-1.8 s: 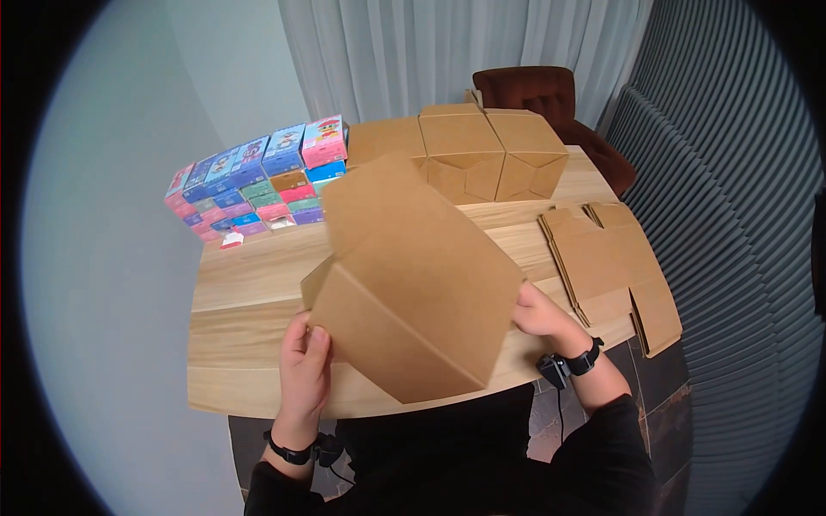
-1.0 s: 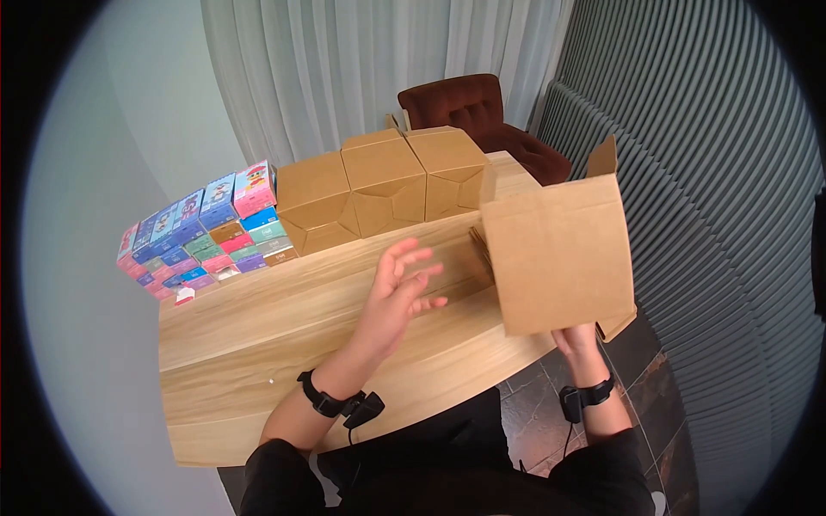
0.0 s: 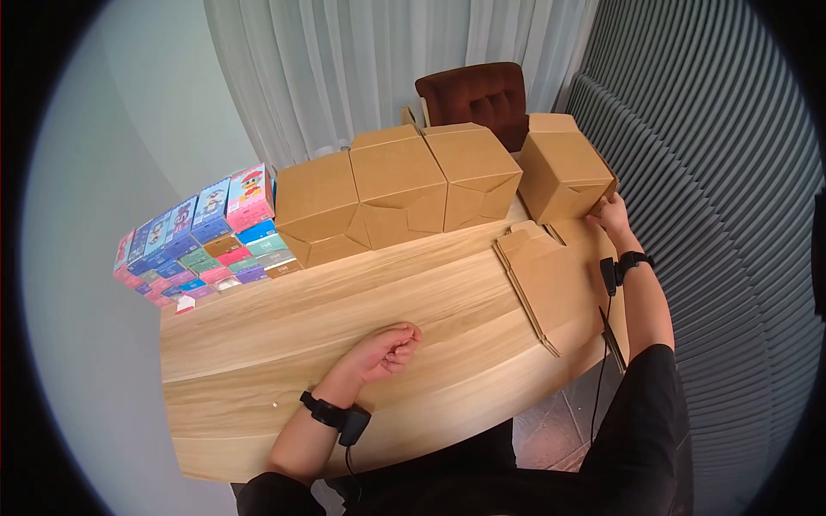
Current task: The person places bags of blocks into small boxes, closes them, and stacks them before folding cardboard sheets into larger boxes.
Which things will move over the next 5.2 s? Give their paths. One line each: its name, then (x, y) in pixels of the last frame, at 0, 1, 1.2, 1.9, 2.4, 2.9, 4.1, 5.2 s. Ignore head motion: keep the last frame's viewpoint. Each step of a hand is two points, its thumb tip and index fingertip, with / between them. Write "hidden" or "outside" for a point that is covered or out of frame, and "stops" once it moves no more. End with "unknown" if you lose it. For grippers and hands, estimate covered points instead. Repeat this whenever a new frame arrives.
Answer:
brown cardboard box: (564, 170) (538, 167) stops
brown cardboard box: (558, 277) (558, 277) (558, 277) (558, 277) (558, 277) (576, 284) (589, 269) (517, 326)
left hand: (410, 331)/(414, 339) (413, 335)/(417, 342) (413, 335)/(417, 342) (412, 334)/(416, 343) (413, 335)/(415, 344) (413, 337)/(415, 345) (413, 339)/(417, 346) (373, 354)/(398, 345)
right hand: (603, 196)/(598, 189) (572, 187)/(566, 182) (570, 193)/(566, 184) (600, 216)/(599, 207) (632, 309)/(632, 297) (579, 339)/(598, 306) (654, 326)/(653, 323) (623, 315)/(614, 299)

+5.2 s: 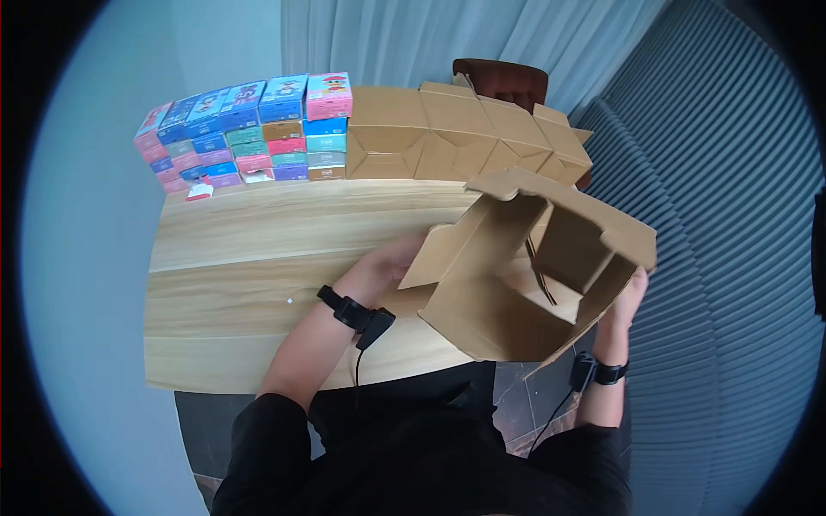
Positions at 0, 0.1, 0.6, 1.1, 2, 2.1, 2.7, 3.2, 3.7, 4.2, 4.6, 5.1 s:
brown cardboard box: (532, 264) (522, 266) (462, 265) (449, 253) (448, 238) (450, 242) (446, 242) (453, 243) (448, 241) (447, 246) (448, 246) (461, 254)
left hand: (453, 231)/(468, 232) (443, 210)/(459, 204) (381, 208)/(393, 183) (378, 213)/(399, 189) (411, 237)/(427, 219) (415, 238)/(429, 221) (430, 226)/(427, 211) (432, 230)/(416, 237) (426, 216)/(387, 245) (460, 228)/(426, 236) (466, 234)/(449, 222) (474, 283)/(459, 252)
right hand: (626, 254)/(620, 243) (594, 255)/(588, 246) (479, 248)/(474, 240) (488, 195)/(469, 170) (490, 179)/(472, 181) (485, 184)/(466, 184) (479, 186)/(466, 192) (514, 158)/(493, 197) (520, 160)/(506, 202) (456, 207)/(470, 210) (445, 205)/(440, 200) (444, 210)/(433, 199)

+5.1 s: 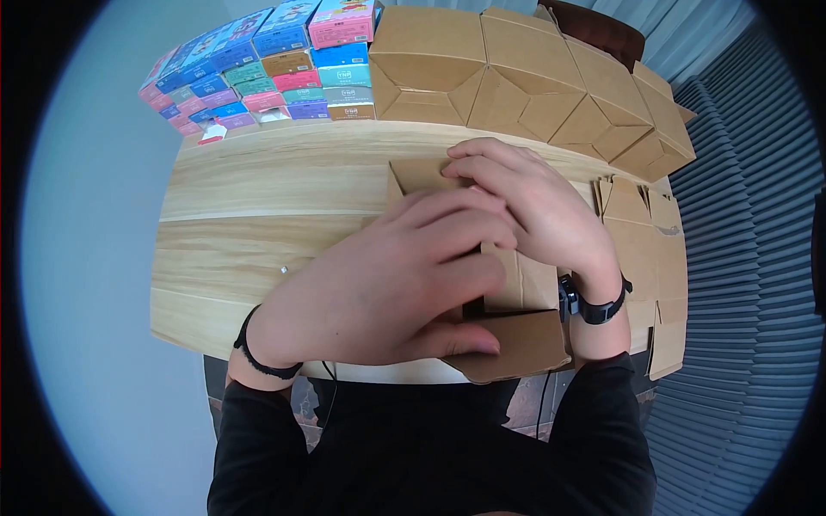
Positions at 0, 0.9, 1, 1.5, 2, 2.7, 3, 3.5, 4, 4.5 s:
brown cardboard box: (497, 264) (489, 242) (484, 243) (481, 240) (480, 236) (478, 240) (478, 241) (479, 237) (467, 246) (494, 265)
left hand: (486, 350)/(475, 293) (491, 301)/(483, 251) (475, 275)/(479, 230) (477, 332)/(504, 260) (484, 341)/(503, 264) (450, 340)/(475, 285) (447, 333)/(464, 295) (433, 318)/(454, 270) (400, 209)/(379, 165) (423, 227)/(395, 202)
right hand: (479, 195)/(463, 174) (497, 162)/(484, 150) (500, 159)/(487, 147) (496, 160)/(483, 150) (493, 164)/(483, 157) (501, 172)/(494, 157) (500, 173)/(491, 158) (503, 166)/(496, 149) (554, 165)/(542, 125) (570, 300)/(553, 285)

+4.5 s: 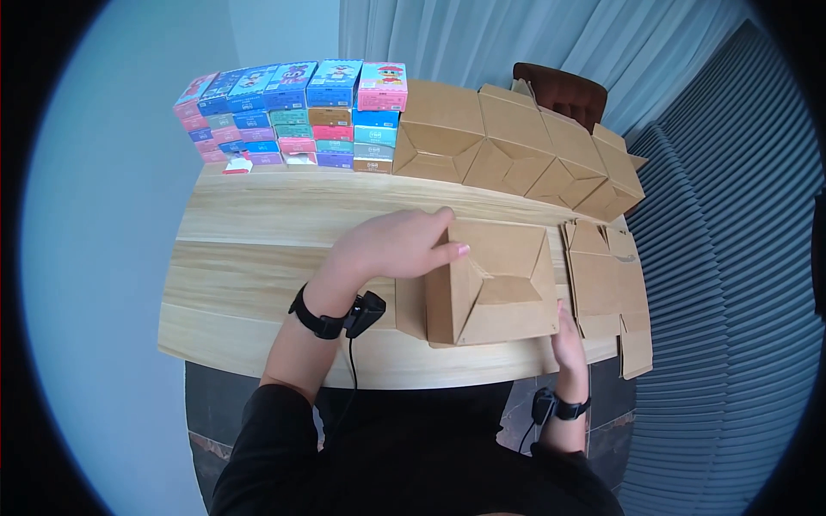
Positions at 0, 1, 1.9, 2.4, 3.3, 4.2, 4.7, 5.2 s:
brown cardboard box: (497, 281) (560, 274) (574, 210) (524, 111) (476, 84) (453, 73) stops
left hand: (462, 248)/(437, 234) (522, 392)/(554, 378) (490, 245)/(479, 199) (470, 152)/(455, 125) (422, 208)/(421, 216) (429, 218)/(421, 228) stops
right hand: (550, 307)/(535, 301) (593, 340)/(573, 309) (625, 246)/(630, 215) (559, 144)/(584, 96) (501, 82)/(517, 54) (476, 66)/(490, 40) (538, 81)/(546, 54) (630, 293)/(640, 277)

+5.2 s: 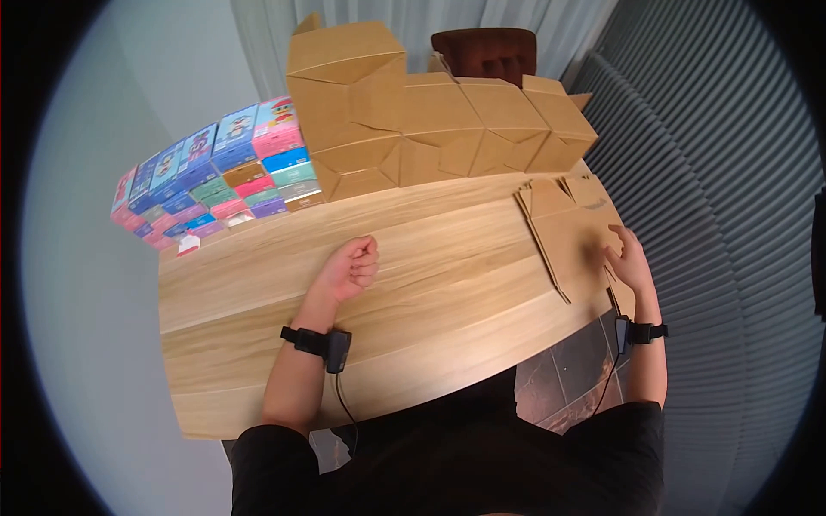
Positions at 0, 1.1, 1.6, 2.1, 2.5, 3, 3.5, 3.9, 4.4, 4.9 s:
brown cardboard box: (577, 243) (579, 237) (588, 240) (611, 219) (486, 240) (417, 257) (433, 255) (431, 265) (436, 261) (437, 260)
left hand: (369, 238)/(366, 250) (372, 239)/(372, 251) (372, 239)/(373, 251) (373, 240)/(373, 251) (372, 241)/(381, 251) (374, 264)/(382, 262) (377, 275)/(387, 269) (370, 270)/(381, 270) (375, 265)/(383, 261) (370, 260)/(378, 261)
right hand: (605, 247)/(612, 226) (606, 276)/(604, 259) (629, 275)/(625, 257) (669, 261)/(665, 250) (573, 236)/(566, 238) (471, 231)/(457, 228) (487, 228)/(472, 220) (487, 234)/(469, 225) stops

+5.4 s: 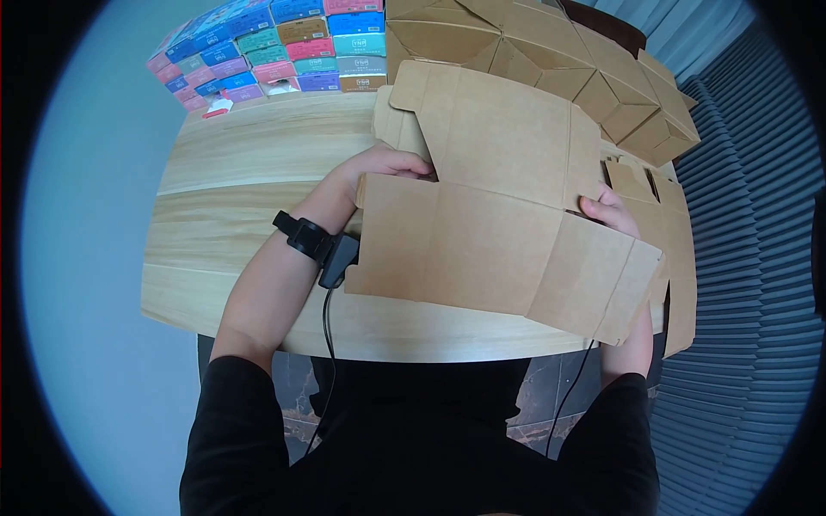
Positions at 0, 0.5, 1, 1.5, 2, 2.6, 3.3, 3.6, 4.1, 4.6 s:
brown cardboard box: (497, 197) (500, 194) (480, 191) (478, 177) (518, 188) (501, 210) (511, 209) (497, 207) (484, 207) (481, 205)
left hand: (423, 165)/(430, 169) (427, 163)/(431, 167) (406, 153)/(411, 156) (366, 136)/(386, 128) (360, 127)/(376, 84) (404, 153)/(435, 42) (493, 327)/(498, 101) (500, 300)/(507, 80) (465, 211)/(494, 99) (451, 226)/(439, 148)
right hand: (583, 199)/(563, 181) (581, 201)/(564, 180) (568, 211)/(541, 178) (568, 188)/(540, 163) (563, 174)/(543, 183) (558, 173)/(537, 175) (567, 169)/(531, 175) (551, 175)/(527, 175) (544, 180)/(530, 183) (545, 181)/(528, 182)

